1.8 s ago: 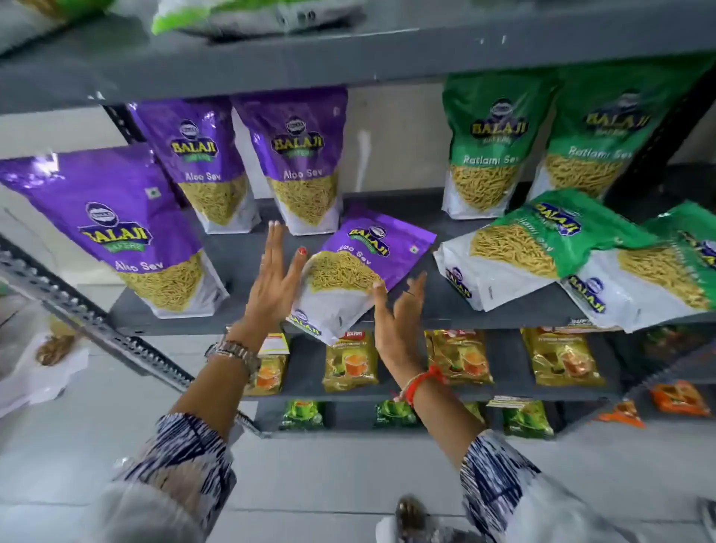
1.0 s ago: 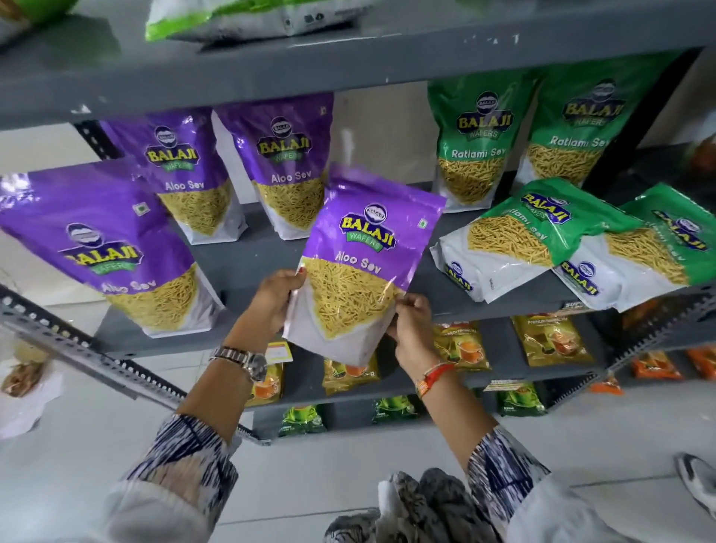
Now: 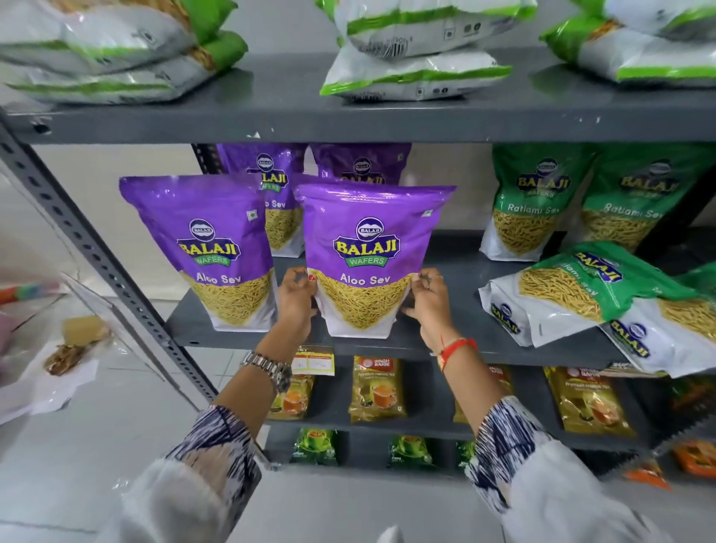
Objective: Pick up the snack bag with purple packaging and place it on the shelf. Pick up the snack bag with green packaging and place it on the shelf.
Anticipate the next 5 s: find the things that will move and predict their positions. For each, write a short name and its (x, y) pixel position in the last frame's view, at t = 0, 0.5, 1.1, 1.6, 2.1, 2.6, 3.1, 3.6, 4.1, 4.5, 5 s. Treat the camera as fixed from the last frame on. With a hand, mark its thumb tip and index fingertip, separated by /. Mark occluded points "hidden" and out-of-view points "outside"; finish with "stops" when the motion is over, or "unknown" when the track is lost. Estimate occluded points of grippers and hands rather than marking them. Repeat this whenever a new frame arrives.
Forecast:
purple Balaji Aloo Sev bag: (365, 257) (348, 261) (333, 265) stops
green Balaji Ratlami Sev bag: (573, 291) (573, 291) (573, 291) (571, 284) (571, 298) (561, 294) (541, 267) (534, 252) (540, 250) stops
left hand: (311, 282)/(313, 276) (307, 291)/(302, 279) (457, 296)/(462, 280) (532, 267)/(540, 267) (508, 293)/(516, 293) (480, 317)/(487, 319) (478, 285)/(485, 284) (478, 276)/(470, 269) (659, 284)/(654, 270) (647, 288)/(637, 297) (637, 294)/(652, 302)
right hand: (415, 273)/(411, 276) (397, 281)/(397, 274) (585, 322)/(585, 324) (590, 319)/(585, 330) (607, 338)/(611, 335) (620, 335)/(623, 330) (592, 297)/(583, 293) (598, 284)/(590, 274) outside outside outside

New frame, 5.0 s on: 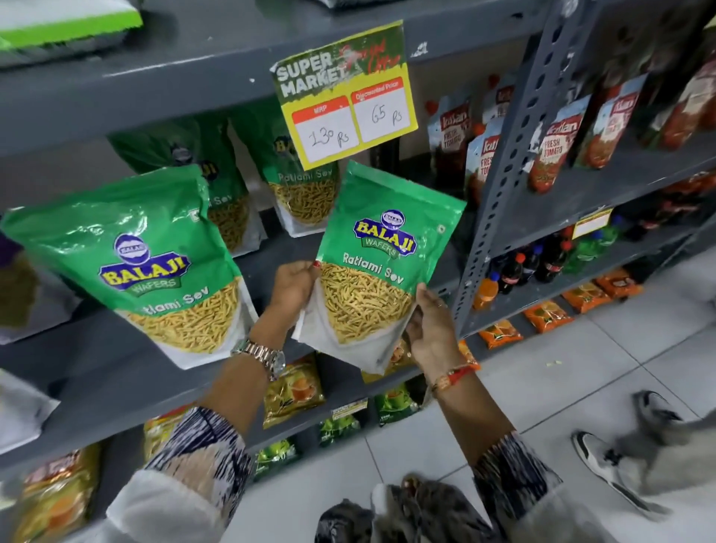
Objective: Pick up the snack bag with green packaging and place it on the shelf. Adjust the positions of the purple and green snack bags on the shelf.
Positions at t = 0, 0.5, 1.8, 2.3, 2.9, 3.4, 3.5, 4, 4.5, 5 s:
purple Balaji Aloo Sev bag: (17, 409) (17, 409) (17, 409) (17, 409) (17, 409) (17, 409) (17, 409) (17, 409) (17, 409) outside
green Balaji Ratlami Sev bag: (154, 274) (154, 274) (154, 274) (154, 274) (167, 279) (190, 265) (197, 262) (212, 264) stops
green Balaji Ratlami Sev bag: (375, 266) (355, 261) (337, 228) stops
left hand: (318, 267)/(324, 273) (288, 301)/(295, 300) (291, 265)/(303, 259) (269, 309)/(276, 293) (95, 330)/(88, 322) (137, 308)/(163, 297) (149, 302)/(166, 294) (146, 322)/(153, 308) outside outside
right hand: (413, 287)/(411, 292) (412, 279)/(413, 280) (379, 226)/(354, 227) (412, 247)/(405, 243) (223, 309)/(248, 282) (227, 284)/(266, 268) (231, 281)/(269, 266) (246, 316)/(269, 302) (89, 406)/(102, 381) outside/(0, 367)

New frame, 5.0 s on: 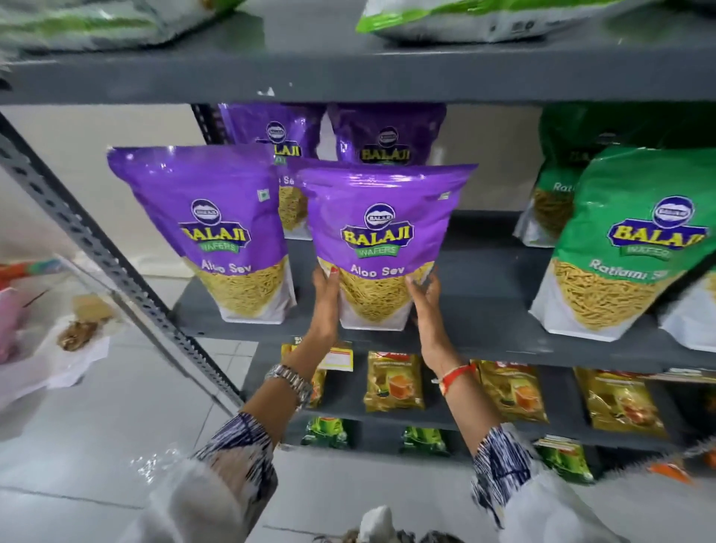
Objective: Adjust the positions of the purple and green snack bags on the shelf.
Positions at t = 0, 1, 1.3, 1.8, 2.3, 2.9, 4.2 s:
purple Balaji Aloo Sev bag: (218, 235) (218, 235) (218, 235) (218, 235) (225, 232) (217, 231) (264, 256)
left hand: (334, 272)/(329, 259) (327, 267)/(324, 254) (320, 271)/(318, 259) (189, 295)/(181, 286) (203, 266)/(190, 257) (203, 268)/(188, 256) (567, 257)/(526, 239)
right hand: (402, 281)/(415, 264) (386, 275)/(401, 261) (390, 277)/(408, 265) (287, 316)/(301, 297) (255, 277)/(277, 259) (258, 277)/(279, 264) (666, 296)/(687, 283)

